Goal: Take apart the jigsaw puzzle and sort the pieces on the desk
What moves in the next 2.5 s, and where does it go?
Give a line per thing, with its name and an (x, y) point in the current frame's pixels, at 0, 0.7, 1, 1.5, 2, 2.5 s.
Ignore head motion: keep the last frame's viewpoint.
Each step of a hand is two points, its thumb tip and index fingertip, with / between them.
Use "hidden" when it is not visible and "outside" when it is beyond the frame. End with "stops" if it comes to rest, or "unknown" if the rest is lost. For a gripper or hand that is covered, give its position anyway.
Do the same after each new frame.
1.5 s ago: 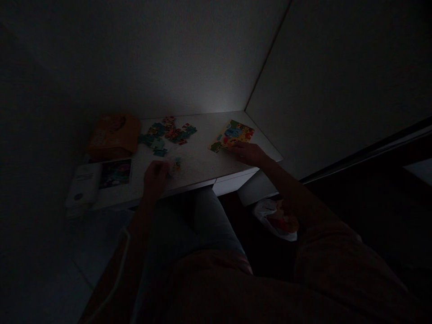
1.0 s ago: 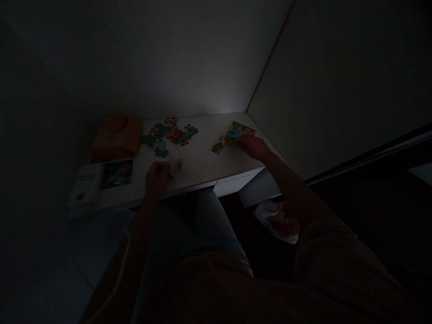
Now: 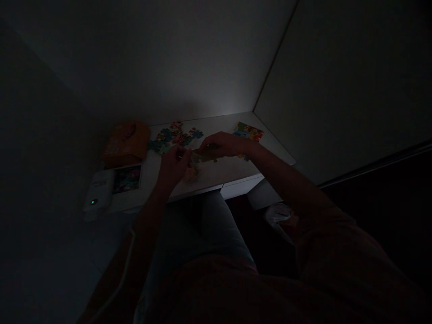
clear plastic bag: (191, 167) (182, 156) (173, 170) (176, 169) stops
small green-backed puzzle section: (202, 155) (190, 158) hidden hidden hidden hidden
green-backed puzzle pieces: (222, 152) (222, 152) (220, 151) (216, 148) (229, 134) (203, 139)
left hand: (190, 149)/(187, 157) (159, 144)/(159, 153) (160, 153)/(160, 161) (162, 155)/(160, 162) (166, 155)/(164, 163) (168, 154)/(166, 161)
right hand: (207, 154)/(200, 155) (211, 140)/(199, 131) (221, 154)/(218, 146) (219, 151)/(216, 151) (236, 130)/(233, 129) (206, 138)/(200, 137)

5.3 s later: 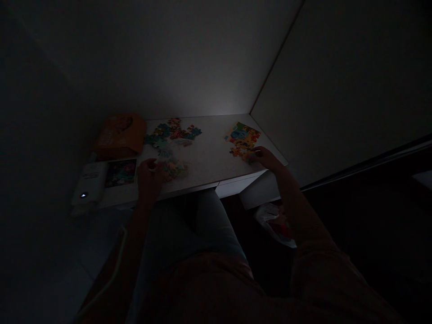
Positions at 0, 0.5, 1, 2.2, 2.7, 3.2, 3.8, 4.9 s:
colourful jigsaw puzzle: (244, 140) (243, 138) hidden (232, 150) (229, 159) (223, 158) (228, 160) (225, 165)
large green-backed puzzle section: hidden hidden hidden hidden hidden (220, 152) (228, 145) (214, 154)
right hand: (246, 158)/(250, 152) (232, 157)/(237, 151) unknown

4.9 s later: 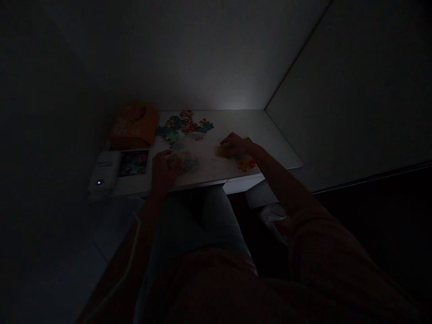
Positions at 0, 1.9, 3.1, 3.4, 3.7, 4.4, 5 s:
clear plastic bag: (184, 157) (186, 158) (193, 150) (193, 158) (189, 150) (202, 160) (203, 160)
colourful jigsaw puzzle: (246, 161) (246, 161) (246, 161) (246, 161) (246, 161) (242, 162) (237, 167)
large green-backed puzzle section: (225, 150) hidden (213, 144) (197, 148) hidden hidden hidden
left hand: (178, 159)/(171, 153) (178, 159)/(171, 153) (195, 149)/(183, 152) (187, 145)/(186, 153) (173, 138)/(172, 148) (189, 147)/(189, 157) (186, 148)/(187, 158)

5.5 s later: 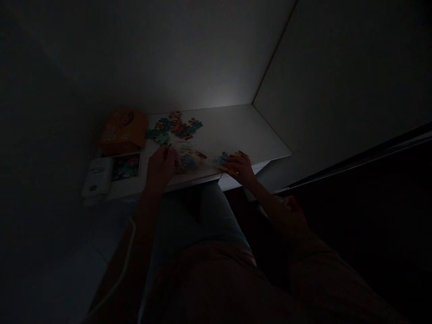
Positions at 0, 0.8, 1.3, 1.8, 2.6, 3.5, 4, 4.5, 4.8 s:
clear plastic bag: (190, 159) (192, 159) (192, 159) (191, 159) (191, 159) (193, 160) (192, 165) (186, 161) (184, 148)
colourful jigsaw puzzle: (227, 162) (237, 150) (239, 154) (236, 154) (237, 166) (238, 150) (198, 151) hidden hidden
left hand: (173, 149)/(175, 159) (173, 149)/(176, 159) (175, 149)/(177, 159) (176, 149)/(178, 160) (176, 150)/(178, 160) (181, 148)/(180, 156) (188, 151)/(182, 159) (179, 138)/(176, 148) (163, 127)/(163, 140)
right hand: (224, 169)/(222, 165) (240, 137)/(240, 139) (249, 138)/(249, 136) (230, 165)/(231, 147) (236, 169)/(231, 164) (235, 150)/(233, 143) (198, 154)/(196, 152) (189, 151)/(185, 148) (187, 141)/(194, 139)

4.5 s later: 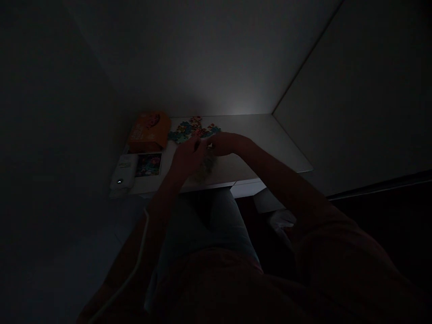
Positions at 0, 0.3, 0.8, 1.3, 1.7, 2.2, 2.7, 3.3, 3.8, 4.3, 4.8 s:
clear plastic bag: (205, 164) (204, 152) (214, 156) (203, 134) (138, 105) (143, 117) stops
pile of teal and red puzzle pieces: (194, 130) (194, 130) (194, 130) (194, 130) (194, 130) (194, 130) (195, 131) (202, 128) (200, 127) (197, 123) (197, 123)
white, green and red puzzle piece: hidden hidden hidden hidden hidden hidden hidden (222, 132) (223, 129) (227, 123) (215, 142)
left hand: (203, 141)/(200, 151) (191, 131)/(189, 143) (200, 135)/(198, 145) (168, 149)/(169, 153) (178, 156)/(175, 158) (179, 159)/(175, 156) (196, 142)/(185, 132) (193, 133)/(190, 125) (195, 132)/(188, 123) (200, 133)/(194, 123) (204, 133)/(195, 122)
right hand: (208, 155)/(205, 151) (210, 145)/(215, 143) (220, 142)/(220, 141) (189, 112)/(196, 118) (146, 100)/(143, 98) (194, 126)/(192, 121) (213, 140)/(214, 131) (218, 136)/(223, 128) (219, 131)/(223, 129) (227, 119)/(228, 126) (215, 136)/(218, 141)

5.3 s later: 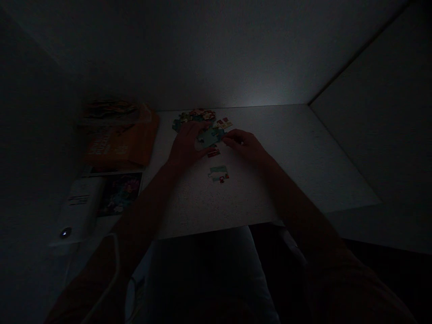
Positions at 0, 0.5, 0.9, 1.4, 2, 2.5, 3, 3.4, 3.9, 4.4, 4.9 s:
mint green puzzle piece: (208, 137) (204, 133) (217, 158) (220, 183) stops
pink and yellow puzzle piece: (219, 133) (223, 131) (231, 127) (228, 131) (262, 133) stops
red striped puzzle piece: (213, 152) (213, 152) (213, 152) (213, 152) (213, 152) (220, 154) (216, 165) stops
yellow puzzle piece: hidden hidden hidden hidden hidden hidden (220, 135) (219, 137) (229, 147) (225, 163) (225, 163)
dark red patterned puzzle piece: hidden hidden hidden hidden hidden hidden hidden (204, 131) (204, 131) (205, 133) (214, 141)
left hand: (217, 150)/(209, 124) (214, 143)/(203, 122) (221, 169)/(219, 146) (214, 152)/(211, 142) (213, 156)/(204, 146) (207, 150)/(208, 142) (209, 148)/(210, 129) (205, 139)/(199, 130) (199, 136)/(196, 128) (203, 139)/(198, 132) (212, 147)/(211, 137)
right hand: (221, 139)/(222, 141) (227, 134)/(231, 140) (233, 130)/(236, 131) (237, 128)/(238, 129) (228, 146)/(227, 140) (220, 162)/(218, 148) (221, 145)/(223, 128) (221, 141)/(222, 138) (233, 133)/(233, 140) (226, 145)/(225, 146) (220, 151)/(219, 135)

